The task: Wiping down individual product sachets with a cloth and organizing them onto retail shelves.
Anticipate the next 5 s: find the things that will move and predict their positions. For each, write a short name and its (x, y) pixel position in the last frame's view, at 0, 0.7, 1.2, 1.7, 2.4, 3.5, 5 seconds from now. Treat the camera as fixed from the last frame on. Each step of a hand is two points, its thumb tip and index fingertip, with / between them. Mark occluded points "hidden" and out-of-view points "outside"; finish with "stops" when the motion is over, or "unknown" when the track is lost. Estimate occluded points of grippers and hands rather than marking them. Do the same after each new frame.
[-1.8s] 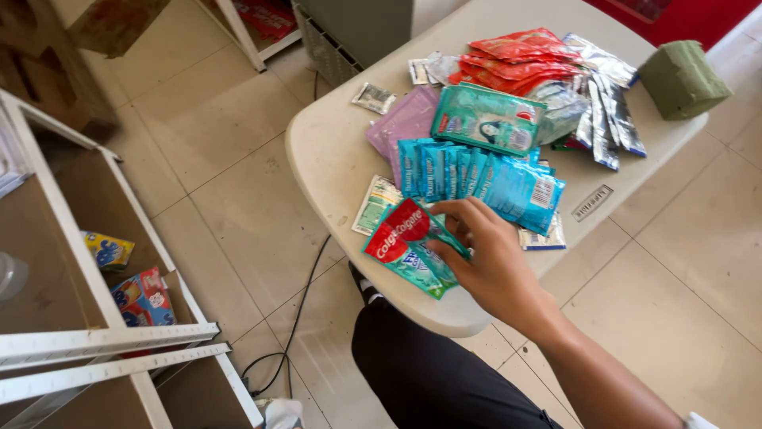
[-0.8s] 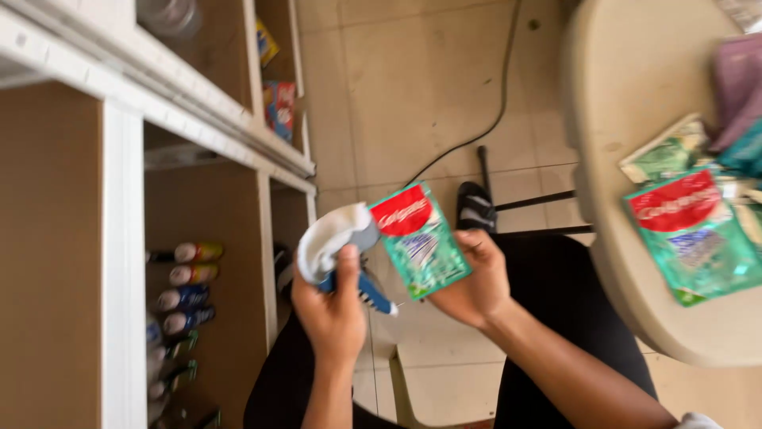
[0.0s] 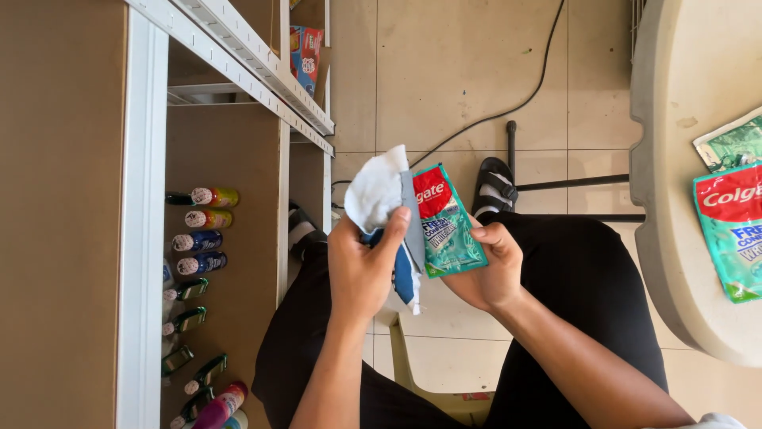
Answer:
teal and red Colgate sachet: (441, 222) (443, 227) (436, 237) (438, 243) (437, 242) (448, 244) (451, 239)
blue, white and grey striped cloth: (386, 217) (393, 218) (389, 205) (405, 194) (400, 192) (413, 201) (409, 201)
left hand: (415, 210)/(399, 225) (412, 212)/(403, 214) (404, 204)/(396, 208) (421, 217)/(418, 211) (420, 217)/(422, 207) (432, 225)/(433, 216) (424, 225)/(431, 215)
right hand: (477, 240)/(427, 199) (479, 240)/(429, 212) (465, 238)/(418, 211) (465, 237)/(418, 204) (465, 232)/(421, 210) (458, 209)/(428, 218) (460, 204)/(429, 222)

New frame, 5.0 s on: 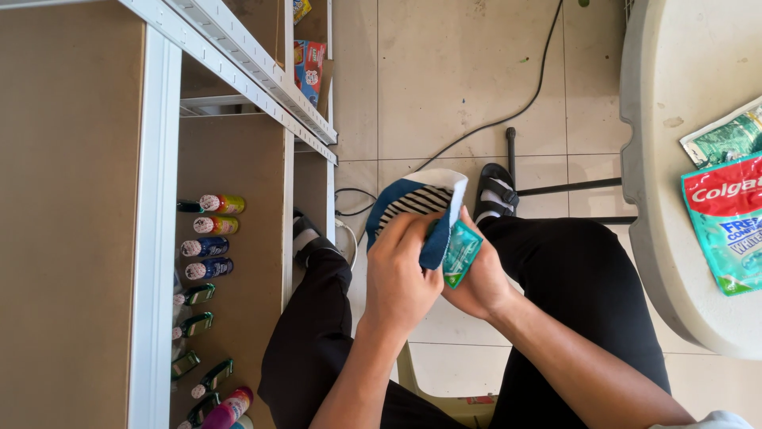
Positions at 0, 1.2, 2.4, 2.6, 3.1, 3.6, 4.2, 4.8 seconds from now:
teal and red Colgate sachet: (458, 248) (466, 260) (409, 212) (467, 253) (477, 238) (446, 195) (476, 228) (465, 232)
blue, white and grey striped cloth: (420, 209) (447, 220) (454, 218) (444, 211) (454, 215) (467, 223) (440, 210) (428, 203)
left hand: (434, 232)/(441, 222) (447, 243)/(462, 237) (477, 242)/(462, 231) (467, 232)/(460, 225) (459, 235)/(467, 234) (463, 242)/(476, 243) (453, 230)/(452, 230) (449, 224)/(441, 220)
right hand: (468, 215)/(437, 230) (484, 196)/(440, 233) (496, 189)/(442, 210) (501, 190)/(447, 231) (531, 182)/(440, 178) (545, 188)/(464, 158) (552, 185)/(455, 187) (529, 199)/(444, 202)

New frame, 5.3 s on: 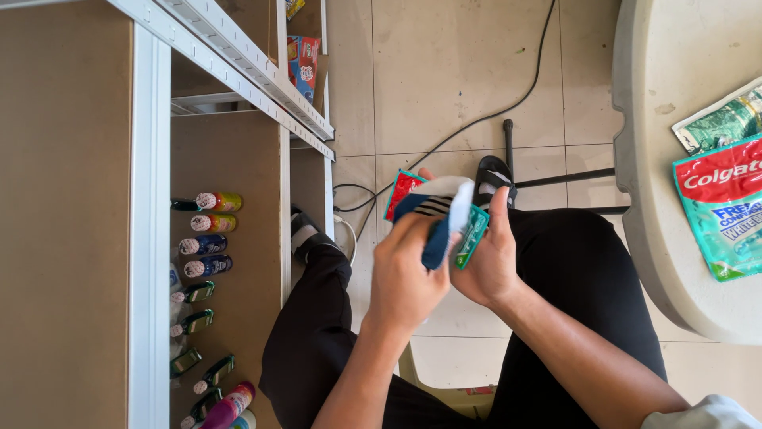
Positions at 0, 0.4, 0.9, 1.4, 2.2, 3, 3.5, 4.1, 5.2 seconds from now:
teal and red Colgate sachet: (466, 231) (451, 210) (452, 208) (442, 199) (439, 228) (442, 225) (445, 230) (430, 239) (417, 199)
blue, white and grey striped cloth: (438, 212) (439, 256) (445, 270) (453, 251) (409, 252) (390, 206) (405, 207) (380, 195) (442, 217)
left hand: (457, 231)/(445, 229) (453, 231)/(438, 236) (455, 238)/(448, 244) (473, 254)/(463, 248) (413, 217)/(401, 229) (401, 210)/(394, 201) (407, 220)/(404, 210) (379, 220)/(388, 201) (432, 235)/(456, 225)
right hand: (513, 183)/(428, 186) (489, 209)/(443, 167) (492, 222)/(454, 158) (503, 191)/(433, 177) (473, 254)/(425, 212) (495, 223)/(445, 210) (489, 223)/(442, 213) (468, 240)/(411, 212) (494, 190)/(437, 202)

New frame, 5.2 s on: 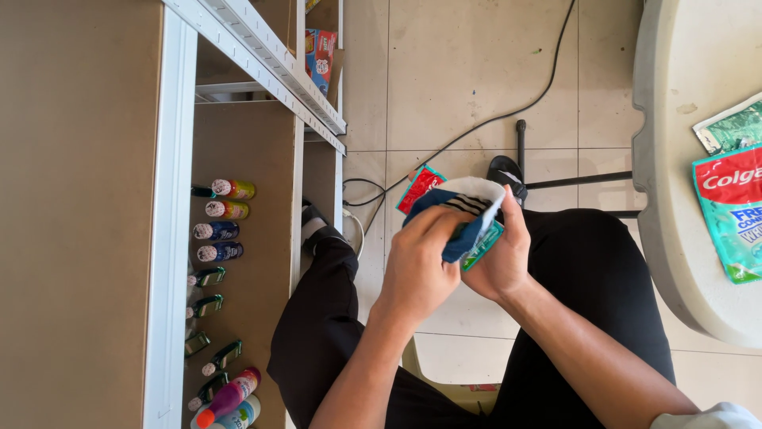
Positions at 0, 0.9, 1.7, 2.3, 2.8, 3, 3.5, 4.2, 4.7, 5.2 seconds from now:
teal and red Colgate sachet: (435, 193) (441, 193) (437, 197) (471, 240) (420, 205) (473, 240) (444, 234) (462, 238) (456, 221) (465, 214)
blue, white and grey striped cloth: (460, 212) (465, 217) (473, 219) (451, 203) (470, 213) (455, 207) (396, 184) (434, 226) (428, 239) (420, 230)
left hand: (448, 230)/(473, 221) (451, 236)/(478, 229) (461, 237)/(482, 233) (449, 215)/(463, 212) (464, 230)/(476, 224) (448, 224)/(462, 214) (398, 196)/(401, 179) (446, 214)/(431, 211) (435, 208)/(421, 220) (424, 204)/(410, 212)
right hand: (514, 188)/(455, 197) (530, 188)/(448, 182) (534, 186)/(445, 164) (511, 197)/(437, 204) (508, 180)/(446, 206) (500, 195)/(435, 208) (479, 242)/(423, 186) (466, 232)/(437, 193) (482, 230)/(441, 208) (506, 226)/(457, 153)

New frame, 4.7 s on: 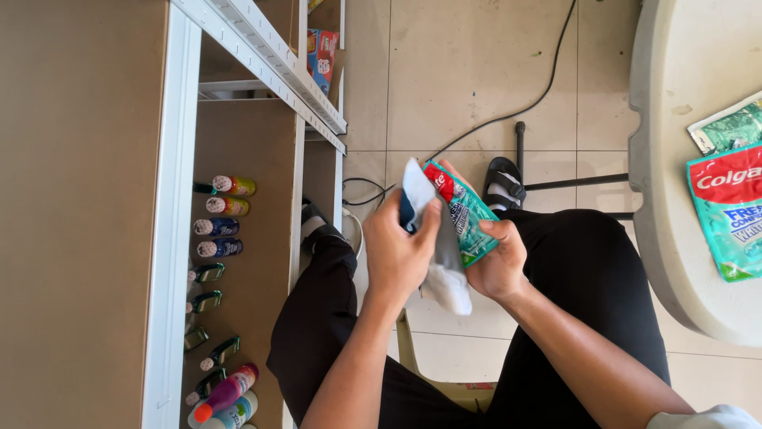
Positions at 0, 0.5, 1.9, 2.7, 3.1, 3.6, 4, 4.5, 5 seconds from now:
teal and red Colgate sachet: (460, 214) (468, 207) (469, 227) (475, 209) (480, 203) (489, 218) (491, 226) (488, 230) (437, 193)
blue, white and grey striped cloth: (431, 232) (423, 223) (440, 196) (427, 227) (433, 225) (455, 202) (459, 202) (466, 204) (479, 214)
left hand: (438, 201)/(424, 213) (427, 197)/(414, 205) (443, 214)/(454, 207) (430, 194)/(416, 202) (437, 199)/(423, 213) (442, 224)/(469, 214) (441, 222)/(472, 218) (461, 225)/(478, 217) (496, 238)/(490, 227)
right hand: (486, 223)/(444, 201) (510, 219)/(461, 145) (493, 216)/(455, 209) (522, 235)/(475, 146) (524, 227)/(475, 138) (518, 211)/(479, 138) (515, 204)/(482, 141) (534, 170)/(455, 167) (503, 178)/(448, 175)

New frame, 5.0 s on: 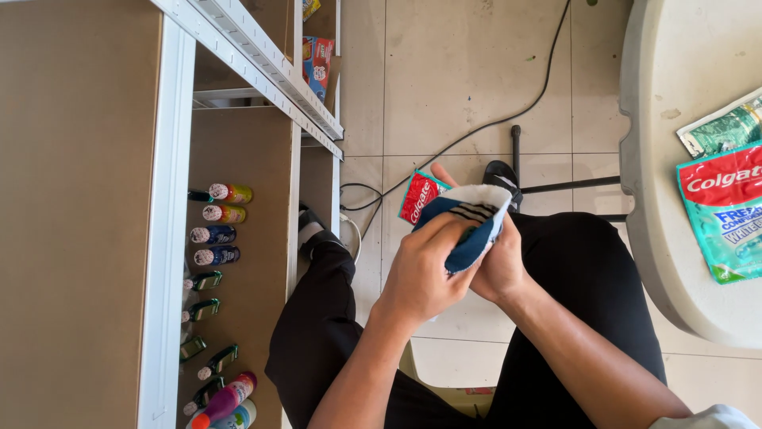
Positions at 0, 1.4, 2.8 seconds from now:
teal and red Colgate sachet: (424, 198) (465, 234) (408, 214)
blue, white and grey striped cloth: (467, 217) (431, 195) (361, 206)
left hand: (484, 239)/(478, 229) (448, 212)/(442, 198) (387, 188)/(367, 173)
right hand: (487, 180)/(434, 180) (490, 191)/(454, 219) (453, 226)/(441, 182)

